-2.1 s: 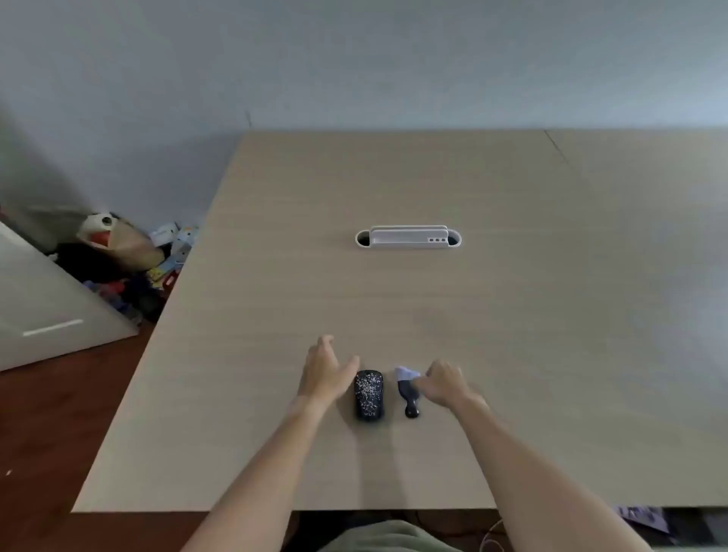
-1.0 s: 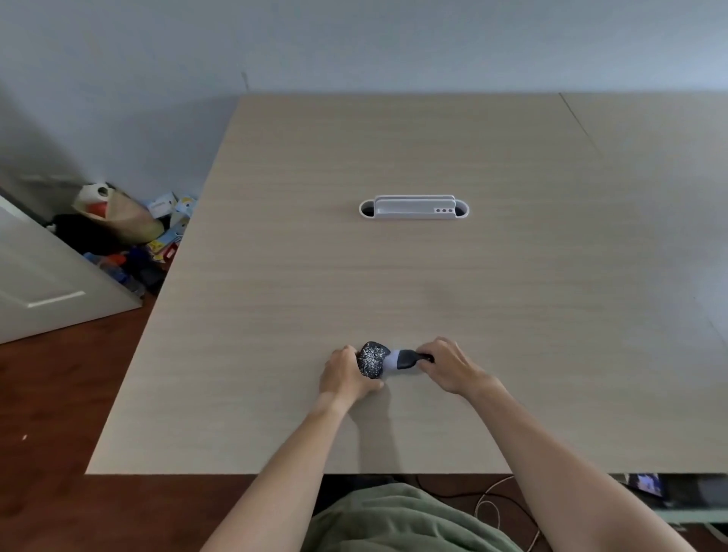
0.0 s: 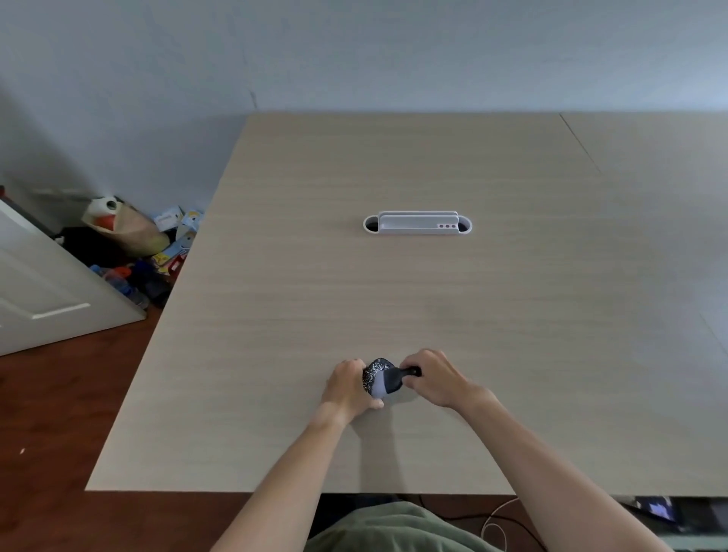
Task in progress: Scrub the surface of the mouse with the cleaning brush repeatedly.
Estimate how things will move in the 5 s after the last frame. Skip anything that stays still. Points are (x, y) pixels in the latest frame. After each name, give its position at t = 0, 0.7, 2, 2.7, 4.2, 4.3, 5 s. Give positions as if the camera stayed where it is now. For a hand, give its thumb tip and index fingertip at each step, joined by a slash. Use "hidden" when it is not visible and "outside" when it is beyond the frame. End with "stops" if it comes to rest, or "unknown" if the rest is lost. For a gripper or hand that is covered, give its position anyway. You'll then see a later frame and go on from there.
black-handled cleaning brush: (394, 378) (404, 375) (411, 359) (407, 366) (407, 365) (400, 371) (391, 372)
left hand: (385, 405)/(366, 381) (385, 405)/(366, 374) (386, 405)/(365, 373) (385, 403)/(365, 373) (374, 402)/(370, 366) (374, 402)/(372, 368) (367, 405)/(366, 373)
right hand: (412, 380)/(409, 386) (422, 370)/(413, 371) (425, 355)/(416, 356) (423, 360)/(412, 361) (425, 359)/(415, 357) (418, 365)/(409, 362) (411, 363)/(401, 365)

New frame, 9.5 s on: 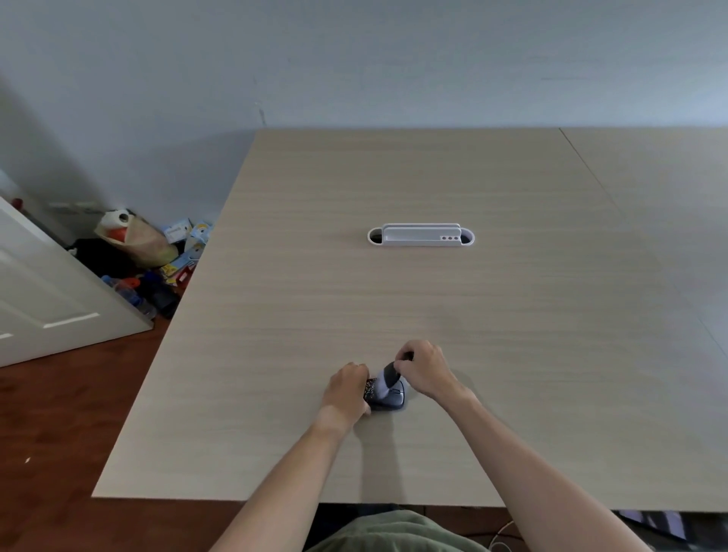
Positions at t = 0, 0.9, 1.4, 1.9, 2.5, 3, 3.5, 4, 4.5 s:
black-handled cleaning brush: (391, 374) (399, 377) (408, 384) (399, 376) (402, 375) (398, 380) (405, 373) (396, 378) (406, 371)
left hand: (367, 413)/(365, 385) (354, 395)/(369, 384) (364, 389)/(378, 366) (408, 410)/(364, 377) (383, 412)/(370, 366) (397, 416)/(375, 371) (390, 422)/(377, 375) (398, 417)/(373, 374) (388, 418)/(365, 380)
right hand: (407, 366)/(398, 366) (415, 370)/(404, 368) (423, 380)/(414, 378) (415, 371)/(407, 371) (417, 370)/(410, 369) (413, 374)/(407, 374) (422, 368)/(415, 368) (411, 372)/(404, 371) (420, 368)/(414, 367)

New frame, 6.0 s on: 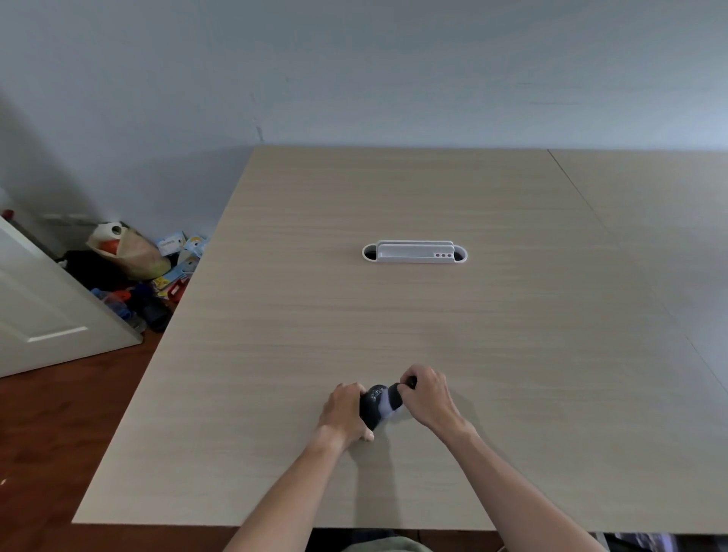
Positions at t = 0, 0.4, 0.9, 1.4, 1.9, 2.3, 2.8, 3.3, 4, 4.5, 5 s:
black-handled cleaning brush: (395, 396) (404, 385) (388, 403) (389, 387) (396, 383) (394, 375) (406, 392) (392, 383) (401, 380) (375, 376) (397, 376)
right hand: (410, 386)/(405, 388) (416, 383)/(411, 384) (403, 393)/(396, 394) (403, 379)/(398, 381) (408, 377)/(405, 381) (404, 373)/(402, 375) (420, 391)/(412, 387) (403, 375)/(401, 378) (408, 376)/(408, 378) (383, 374)/(388, 379) (406, 375)/(408, 381)

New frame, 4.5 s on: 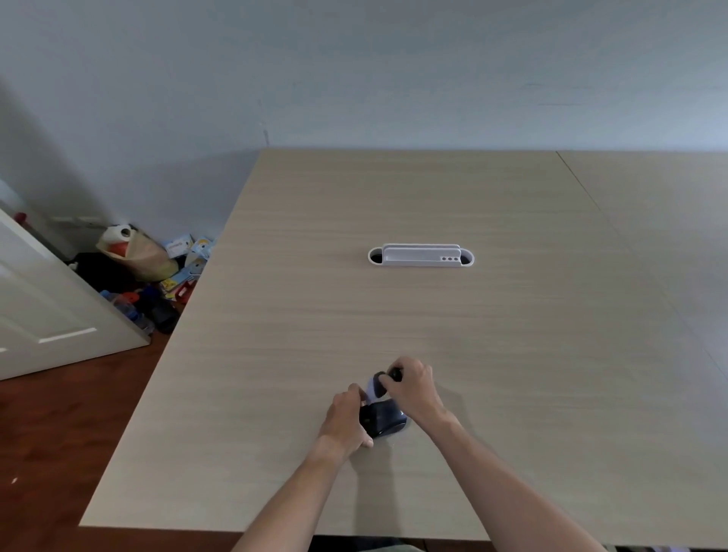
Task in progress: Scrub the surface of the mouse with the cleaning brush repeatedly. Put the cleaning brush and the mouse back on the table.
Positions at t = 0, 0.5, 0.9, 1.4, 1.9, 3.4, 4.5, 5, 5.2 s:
black-handled cleaning brush: (381, 382) (403, 382) (396, 409) (413, 387) (400, 397) (387, 399) (376, 383) (389, 392) (396, 387)
left hand: (374, 447)/(362, 407) (374, 445)/(368, 412) (370, 445)/(368, 424) (368, 443)/(365, 418) (386, 432)/(371, 391) (386, 444)/(365, 374) (380, 443)/(356, 364) (376, 444)/(370, 418) (379, 445)/(369, 409)
right hand: (388, 380)/(393, 385) (412, 381)/(414, 387) (406, 402)/(407, 405) (415, 386)/(415, 389) (414, 391)/(410, 394) (397, 388)/(394, 393) (389, 382)/(389, 387) (400, 393)/(401, 395) (403, 390)/(403, 393)

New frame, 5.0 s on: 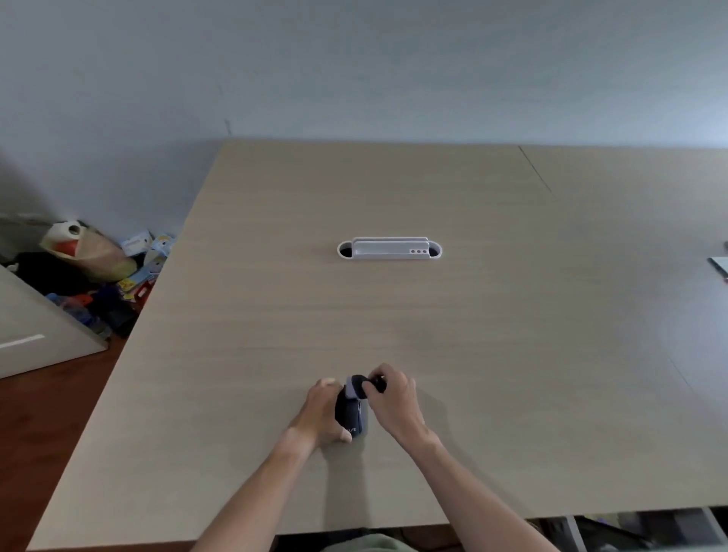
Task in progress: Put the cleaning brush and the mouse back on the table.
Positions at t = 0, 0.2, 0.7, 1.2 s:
black-handled cleaning brush: (359, 386) (367, 380) (396, 376) (394, 395)
left hand: (348, 438)/(342, 413) (352, 440)/(340, 404) (352, 442)/(343, 393) (353, 433)/(345, 391)
right hand: (371, 386)/(372, 388) (374, 383)/(374, 386) (405, 380)/(393, 377) (398, 432)/(389, 416)

